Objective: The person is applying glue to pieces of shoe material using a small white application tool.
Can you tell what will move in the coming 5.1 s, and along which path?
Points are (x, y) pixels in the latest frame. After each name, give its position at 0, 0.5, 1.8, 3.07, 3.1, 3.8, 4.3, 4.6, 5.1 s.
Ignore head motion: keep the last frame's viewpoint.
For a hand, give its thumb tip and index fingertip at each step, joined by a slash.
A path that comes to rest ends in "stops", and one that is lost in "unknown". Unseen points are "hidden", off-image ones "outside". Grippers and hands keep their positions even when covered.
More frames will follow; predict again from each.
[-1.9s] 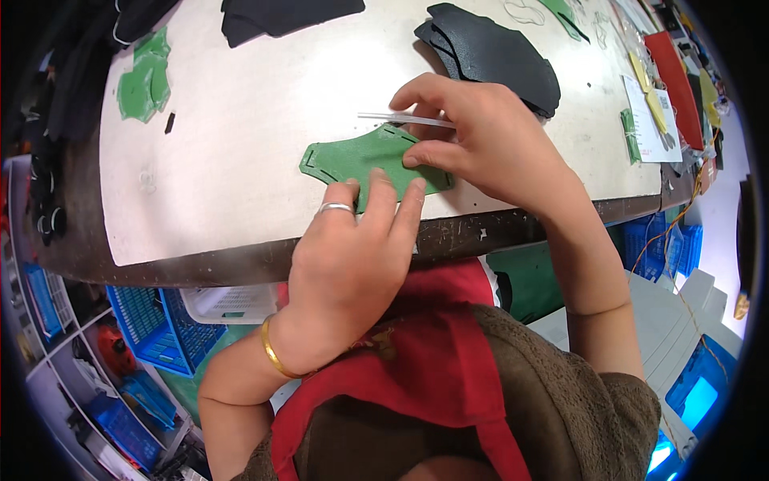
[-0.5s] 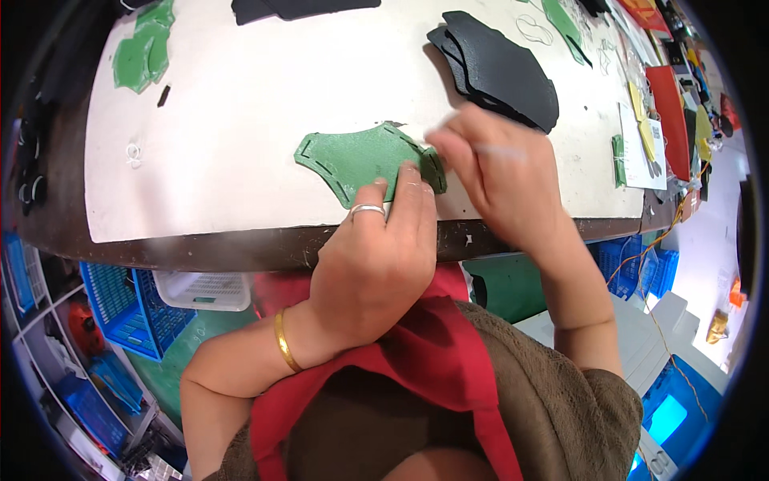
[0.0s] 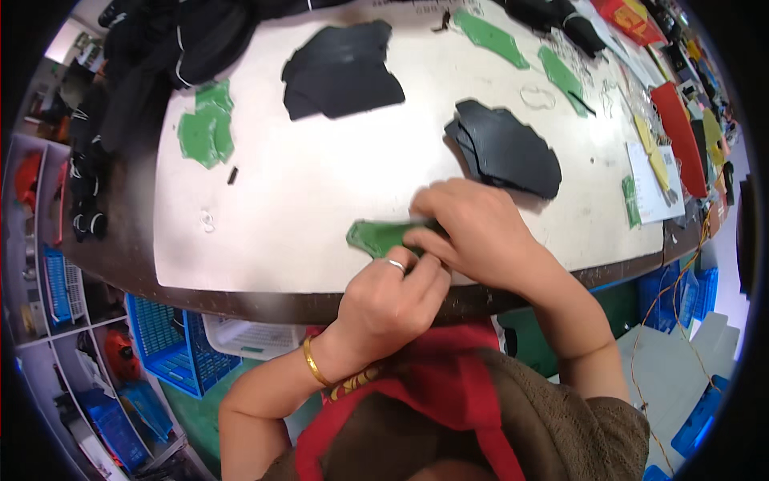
green slotted template: (387, 237) (542, 149) (404, 232) (406, 229) (406, 230) (477, 174) (423, 230) (416, 238) (413, 236)
thin white applicator tool: (421, 221) (604, 155) (441, 207) (481, 196) (486, 204) (539, 154) (474, 222) (453, 224) (447, 217)
black leather shoe piece: (346, 90) (367, 111) hidden hidden hidden (507, 145) stops
black leather shoe piece: hidden hidden (356, 120) (356, 120) (356, 120) (356, 120) (384, 239) (374, 235) hidden
left hand: (420, 275)/(428, 262) (341, 142)/(354, 113) (398, 279)/(418, 248) (427, 270)/(439, 245) (425, 268)/(437, 245) (400, 219)/(409, 199) (399, 286)/(404, 270) (405, 282)/(407, 264) (409, 282)/(419, 259)
right hand: (421, 230)/(429, 214) (566, 141)/(555, 140) (435, 224)/(437, 204) (442, 204)/(455, 204) (444, 212)/(461, 213) (494, 160)/(497, 150) (450, 201)/(451, 192) (430, 219)/(432, 207) (436, 226)/(438, 203)

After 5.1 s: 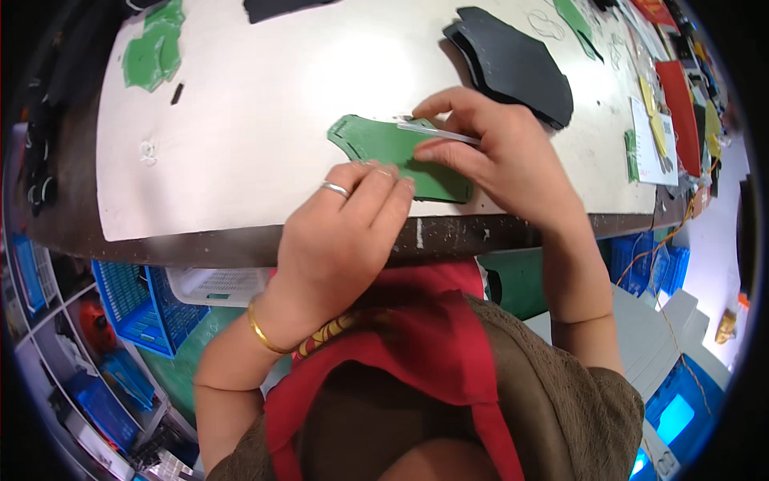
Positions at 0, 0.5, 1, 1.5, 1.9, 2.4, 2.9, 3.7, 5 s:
green slotted template: (396, 154) (400, 154) (382, 173) (400, 154) (404, 156) (402, 155) (409, 156) (618, 94) (497, 82)
thin white applicator tool: (440, 133) (498, 113) (333, 117) (511, 99) (554, 156) (504, 136) (430, 120) hidden hidden
black leather shoe piece: hidden hidden hidden hidden hidden hidden hidden (555, 50) (547, 19)
stack of black leather pieces: (507, 70) (507, 70) (507, 70) (507, 70) (507, 70) (507, 70) (507, 70) (545, 57) (540, 24)
left hand: (390, 212)/(405, 183) (401, 220)/(421, 178) (428, 229)/(431, 190) (420, 224)/(447, 191) (412, 211)/(441, 179) (410, 212)/(437, 179) (403, 212)/(425, 187) (530, 79)/(559, 25) (337, 137)/(326, 27)
right hand: (426, 143)/(429, 117) (466, 127)/(470, 98) (332, 135)/(344, 122) (447, 95)/(445, 100) (500, 134)/(482, 147) (462, 139)/(455, 134) (451, 126)/(443, 105) (632, 95)/(618, 90) (538, 110)/(521, 117)

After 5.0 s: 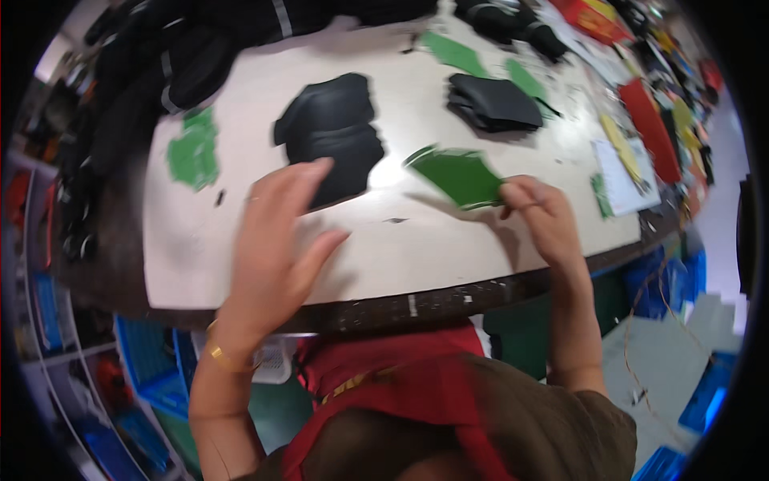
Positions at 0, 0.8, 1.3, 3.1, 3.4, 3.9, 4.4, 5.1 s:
green slotted template: (459, 177) (459, 205) (459, 205) (459, 205) (416, 220) (441, 212) (419, 234) (390, 250)
thin white applicator tool: hidden hidden hidden (688, 330) (599, 267) (468, 201) (490, 188) (445, 222)
black leather shoe piece: (336, 166) (336, 166) (336, 166) (336, 166) (327, 165) (334, 172) (365, 263) hidden
left hand: (342, 241)/(327, 167) (164, 329)/(113, 270) (188, 251)/(154, 207) unknown
right hand: (499, 189)/(489, 197) (694, 388)/(720, 361) (707, 358)/(724, 333) (638, 241)/(629, 216) (440, 250)/(433, 201) (475, 237)/(476, 190) (446, 205)/(437, 203) (414, 225)/(408, 217)

